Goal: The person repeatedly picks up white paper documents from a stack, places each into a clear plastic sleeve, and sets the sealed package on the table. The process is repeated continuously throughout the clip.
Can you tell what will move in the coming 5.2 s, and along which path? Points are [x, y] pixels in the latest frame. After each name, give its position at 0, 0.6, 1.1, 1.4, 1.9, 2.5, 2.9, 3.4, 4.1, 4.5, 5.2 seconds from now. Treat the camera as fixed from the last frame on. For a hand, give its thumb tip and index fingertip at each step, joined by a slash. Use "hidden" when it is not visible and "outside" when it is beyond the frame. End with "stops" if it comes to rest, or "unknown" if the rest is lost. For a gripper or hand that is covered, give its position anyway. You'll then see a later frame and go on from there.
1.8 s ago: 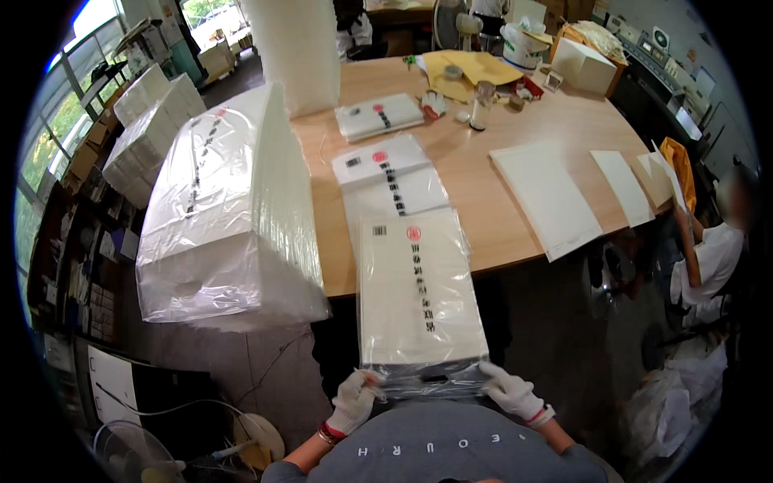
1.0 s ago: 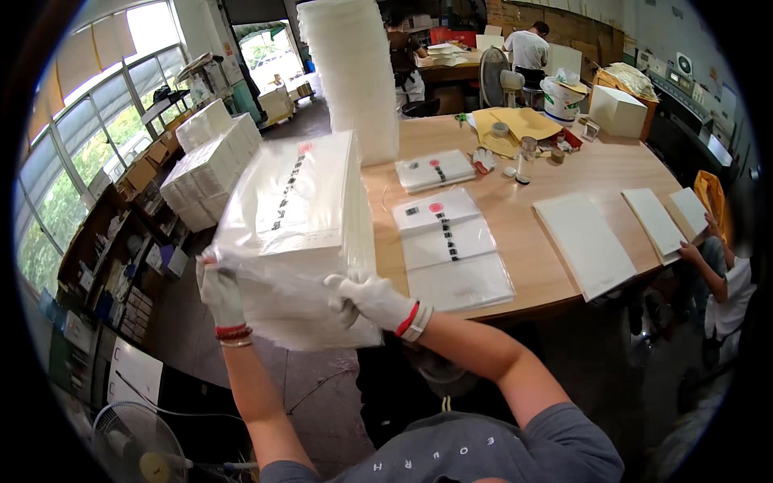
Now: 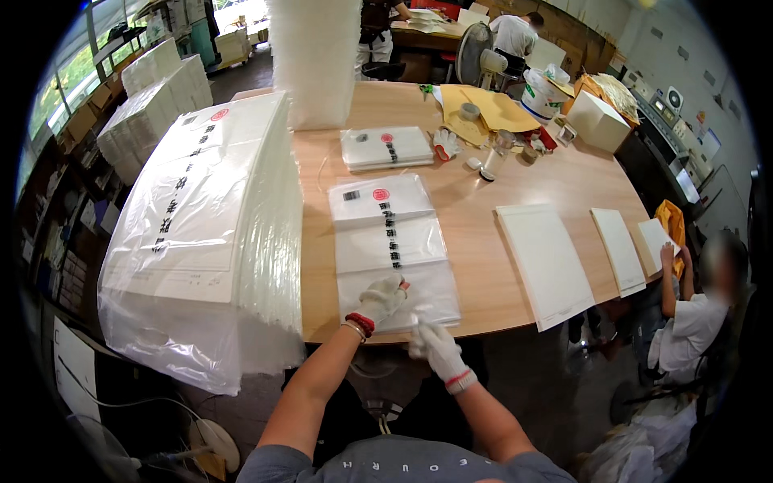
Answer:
clear plastic sleeve with red logo: [393, 250] [400, 241] [412, 256] [409, 262] [409, 262] [404, 259] [389, 252] [396, 251] [399, 269] [406, 368] [401, 326]
white paper document: [543, 262] [543, 262] [543, 262] [550, 259] [502, 335] [503, 333] [468, 322] [407, 326] [401, 359] [406, 369] [401, 328]
left hand: [403, 286]/[397, 288] [420, 257]/[417, 245] [402, 296]/[399, 260] [433, 346]/[442, 329] [456, 362]/[460, 346] [440, 310]/[440, 282] [442, 241]/[445, 233] [416, 312]/[421, 300] [353, 334]/[344, 314] [352, 446]/[357, 434] [415, 443]/[410, 442]
right hand: [424, 328]/[417, 323] [403, 291]/[403, 283] [530, 328]/[543, 304] [544, 315]/[551, 306] [535, 355]/[527, 354] [495, 357]/[498, 345] [496, 371]/[497, 360] [445, 294]/[467, 266] [446, 340]/[470, 307] [442, 445]/[446, 422] [416, 405]/[409, 385]

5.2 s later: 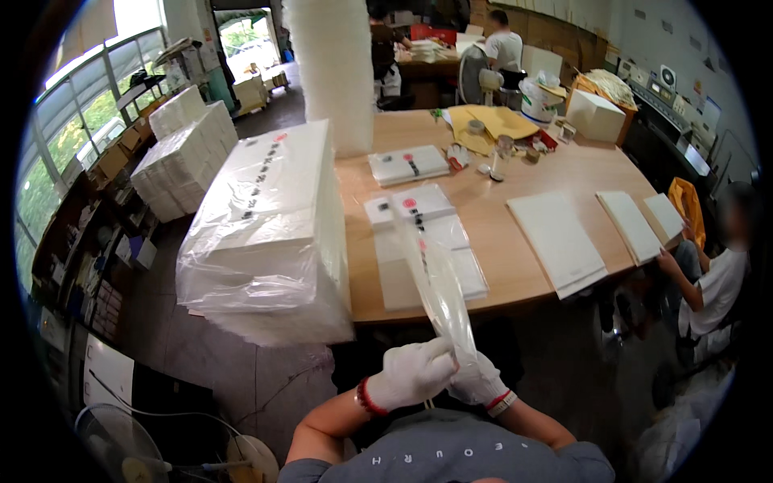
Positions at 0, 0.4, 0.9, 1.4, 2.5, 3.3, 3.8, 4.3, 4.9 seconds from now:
clear plastic sleeve with red logo: [435, 284] [264, 168] [264, 183] stops
white paper document: [435, 284] [264, 161] [264, 183] stops
white paper document: [556, 239] [556, 239] [556, 239] [556, 239] [556, 239] [559, 239] [517, 303] [515, 285] [430, 317]
left hand: [452, 369]/[448, 365] [171, 247]/[175, 245] [379, 352]/[383, 348] [436, 278]/[430, 279] [430, 258]/[423, 232] [513, 336]/[515, 332] [482, 334]/[479, 315] [440, 265]/[429, 231] [444, 316]/[450, 299]
right hand: [454, 363]/[446, 349] [335, 246]/[317, 247] [423, 342]/[417, 340] [462, 330]/[454, 330] [474, 303]/[471, 298] [561, 275]/[563, 274] [550, 319]/[535, 322] [511, 327]/[513, 317] [471, 294]/[484, 276]

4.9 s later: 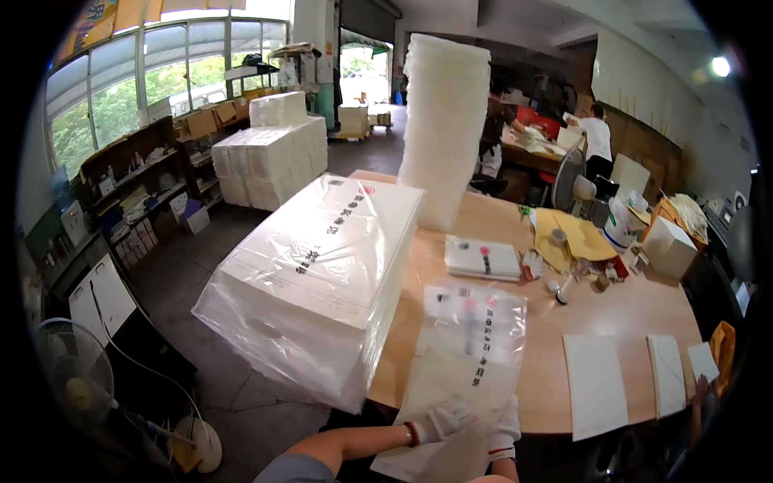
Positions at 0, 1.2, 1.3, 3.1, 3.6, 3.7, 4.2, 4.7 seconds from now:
clear plastic sleeve with red logo: [471, 356] [448, 425] [459, 415] [320, 222] stops
white paper document: [444, 417] [451, 429] [461, 420] [320, 222] stops
white paper document: [595, 384] [595, 384] [595, 384] [595, 384] [595, 384] [595, 384] [600, 386] [551, 436]
left hand: [459, 423]/[472, 409] [394, 478]/[398, 479] [416, 480]/[420, 480] [465, 365]/[464, 369] [503, 349]/[505, 343] [500, 352]/[503, 336] [479, 409]/[488, 392] [503, 451]/[509, 445]
right hand: [494, 411]/[514, 398] outside outside/[471, 478] [479, 381]/[473, 379] [473, 379]/[476, 372] [463, 389]/[467, 381] [579, 435]/[591, 426] [551, 463]/[549, 457]

